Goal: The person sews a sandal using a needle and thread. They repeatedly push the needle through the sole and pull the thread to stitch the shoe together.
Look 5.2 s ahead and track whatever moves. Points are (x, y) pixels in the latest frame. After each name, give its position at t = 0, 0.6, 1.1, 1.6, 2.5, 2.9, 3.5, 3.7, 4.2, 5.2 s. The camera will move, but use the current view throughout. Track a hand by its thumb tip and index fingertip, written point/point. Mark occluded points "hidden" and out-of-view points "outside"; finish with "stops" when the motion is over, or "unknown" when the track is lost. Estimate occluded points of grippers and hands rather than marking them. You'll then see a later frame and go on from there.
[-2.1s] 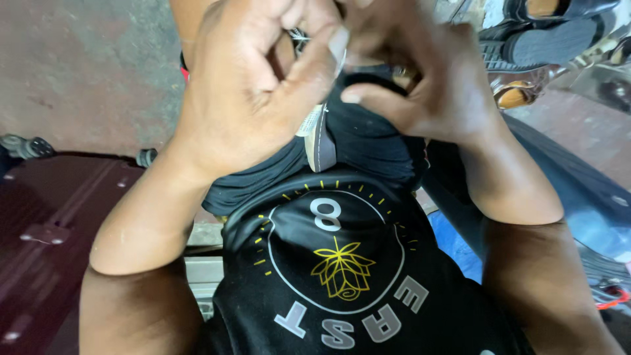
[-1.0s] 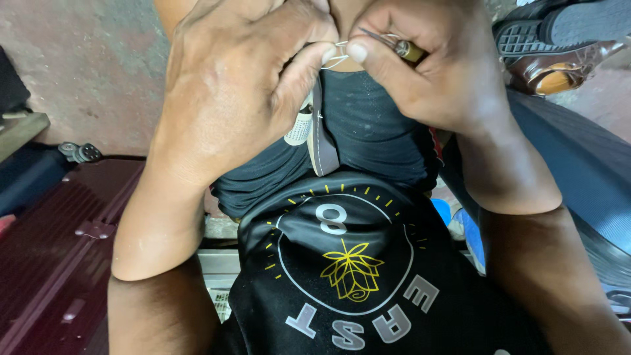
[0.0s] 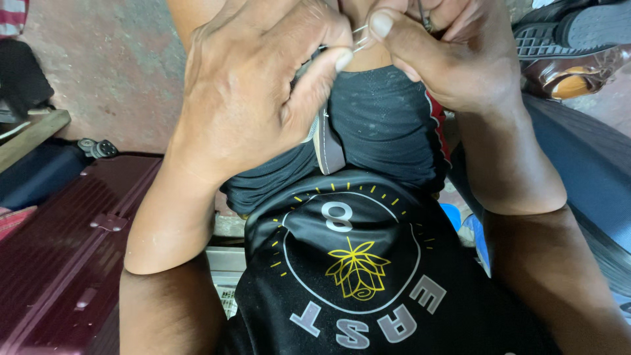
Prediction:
beige sandal with sparkly straps: (323, 118) (319, 110) (319, 110) (319, 110) (295, 60) (290, 66) (277, 75) (271, 76) (245, 84) (224, 94)
sewing awl with yellow handle: (426, 20) (431, 33) (443, 50) (437, 52) hidden hidden (386, 42) (353, 79) (336, 64) (394, 101)
white thread: (361, 37) (355, 46) (346, 67) (338, 63) (322, 29) (320, 46) (308, 39) (313, 46) (301, 50) (254, 57)
left hand: (324, 65)/(324, 55) (328, 42)/(327, 37) (302, 71)/(299, 52) (280, 53)/(288, 19) (324, 88)/outside (320, 84)/outside (261, 59)/outside (253, 67)/(230, 55) (247, 65)/(216, 59) (251, 71)/(221, 52)
right hand: (382, 17)/(380, 40) (379, 30)/(380, 51) (390, 56)/(402, 64) (393, 50)/(402, 56) unknown

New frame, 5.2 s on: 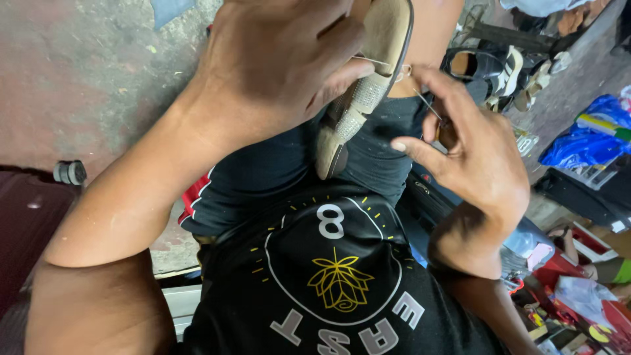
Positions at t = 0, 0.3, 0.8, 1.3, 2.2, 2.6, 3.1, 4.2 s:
beige sandal with sparkly straps: (365, 89) (363, 82) (367, 84) (388, 81) (404, 103) (412, 103) (383, 95) (365, 102)
sewing awl with yellow handle: (442, 122) (423, 75) (431, 77) (484, 78) (482, 82) (487, 86) (497, 102) (421, 124)
white thread: (380, 62) (395, 65) (380, 59) (406, 66) (396, 27) (408, 45) (423, 66) (423, 66)
left hand: (352, 74)/(336, 48) (350, 62)/(336, 56) (341, 50)/(338, 69) (377, 68)/(358, 47) (360, 28)/(358, 25) (426, 117)/(427, 60) (355, 93)/(364, 62) (345, 113)/(351, 73)
right hand: (392, 138)/(429, 59) (360, 89)/(412, 32) (374, 91)/(409, 52) (516, 45)/(483, 65) (524, 45)/(496, 65) (537, 57)/(495, 71) (523, 94)/(483, 70) (402, 111)/(398, 92)

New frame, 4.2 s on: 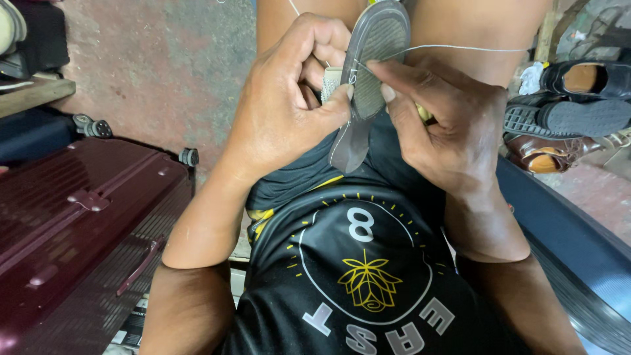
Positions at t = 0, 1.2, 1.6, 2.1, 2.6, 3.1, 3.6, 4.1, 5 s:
beige sandal with sparkly straps: (363, 84) (394, 68) (402, 66) (405, 58) (413, 46) (407, 58) (421, 41) (410, 50) (399, 55)
sewing awl with yellow handle: (414, 104) (442, 46) (436, 48) hidden hidden hidden hidden (487, 59) hidden
left hand: (344, 95)/(340, 53) (409, 24)/(399, 33) (411, 18)/(406, 26) (418, 16)/(413, 28) (433, 4)/(417, 13) (421, 13)/(406, 21) outside/(423, 2) (421, 2)/(392, 14) (403, 13)/(375, 29)
right hand: (399, 92)/(380, 67) (466, 48)/(446, 38) (465, 52)/(451, 45) (469, 39)/(446, 41) (464, 42)/(463, 46) (458, 47)/(465, 51) (436, 49)/(496, 27) (464, 45)/(453, 32) (431, 60)/(421, 29)

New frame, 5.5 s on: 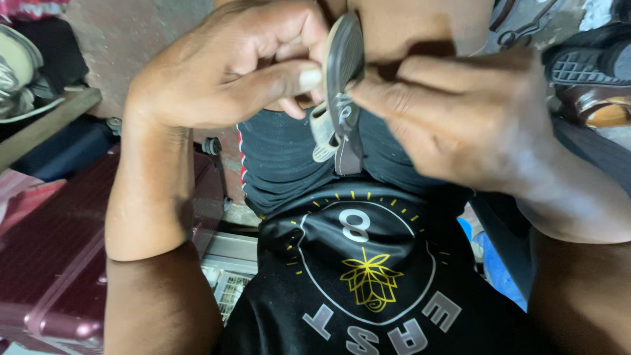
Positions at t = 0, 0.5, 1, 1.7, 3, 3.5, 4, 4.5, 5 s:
beige sandal with sparkly straps: (342, 94) (332, 99) (334, 102) (352, 100) (367, 98) (356, 95) (349, 93) stops
sewing awl with yellow handle: hidden hidden hidden (375, 97) hidden (444, 74) (467, 61) (357, 70) hidden
white thread: (344, 106) (344, 106) (344, 106) (344, 106) hidden hidden (343, 82) (330, 74) (336, 60)
left hand: (318, 71)/(322, 68) (304, 76)/(300, 80) (296, 80)/(296, 87) (342, 76)/(338, 77) (374, 55)/(360, 58) (338, 46)/(326, 49) (330, 101)/(316, 77) (299, 55)/(319, 53) (325, 59)/(329, 56)
right hand: (375, 101)/(354, 86) (351, 114)/(329, 97) (353, 113)/(330, 100) (401, 98)/(371, 86) (435, 80)/(408, 78) (423, 72)/(420, 76) (446, 62)/(428, 55) (416, 57)/(401, 58) (419, 59)/(397, 57)

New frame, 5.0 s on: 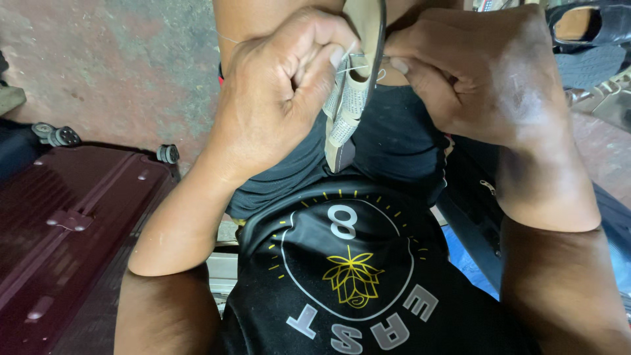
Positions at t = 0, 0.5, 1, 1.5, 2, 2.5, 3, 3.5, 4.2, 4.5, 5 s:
beige sandal with sparkly straps: (353, 81) (351, 81) (357, 78) (359, 87) (355, 89) (353, 87) (369, 161) (376, 151) (381, 114) (381, 114) (375, 156)
sewing awl with yellow handle: hidden hidden hidden hidden hidden hidden hidden hidden (476, 64) (511, 72) (499, 49)
white thread: (349, 55) (349, 56) (381, 66) (362, 56) (357, 62) (387, 56) (422, 51) (411, 50) (399, 66) (403, 66) (398, 71)
left hand: (340, 53)/(345, 50) (347, 56)/(339, 55) (353, 55)/(346, 56) (388, 85)/(355, 39) (369, 89)/(346, 36) (369, 83)/(345, 32) (404, 95)/(404, 53) (399, 67)/(402, 53) (368, 45)/(376, 21) (372, 70)/(412, 14) (375, 101)/outside
right hand: (416, 58)/(400, 55) (405, 57)/(412, 71) (386, 66)/(441, 61) (400, 70)/(431, 66) (380, 90)/(408, 68) (417, 65)/(475, 21) (430, 68)/(461, 66) (436, 67)/(448, 64) (418, 69)/(427, 73) (448, 75)/(460, 82) unknown

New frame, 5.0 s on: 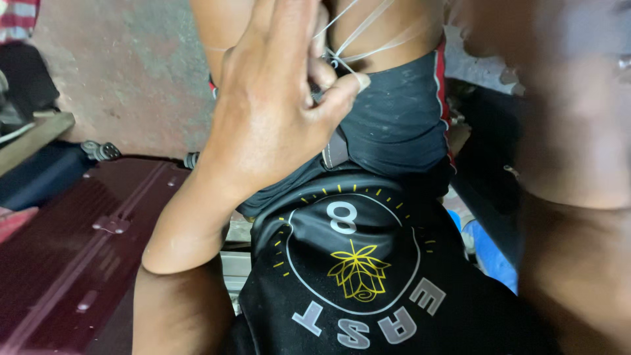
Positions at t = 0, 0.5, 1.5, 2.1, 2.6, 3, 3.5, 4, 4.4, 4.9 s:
beige sandal with sparkly straps: (333, 143) (310, 83) (297, 79) (277, 89) (299, 79) (278, 103) (288, 81) (306, 72) (314, 58) (317, 65)
sewing awl with yellow handle: (487, 18) (491, 5) (382, 75) (349, 57) (350, 53) (384, 96) (351, 50) (436, 51) outside (528, 19)
white thread: (347, 54) (339, 48) (325, 52) (308, 39) (264, 33) (289, 68) (278, 39) (351, 37) (339, 41) (336, 45)
left hand: (340, 88)/outside (328, 87)/outside (264, 88)/(244, 50) (257, 72)/(224, 55) (173, 22)/(148, 58) (274, 79)/(257, 71) (256, 43)/(235, 56) (298, 66)/(259, 50) (312, 70)/(256, 58) (235, 44)/(185, 10)

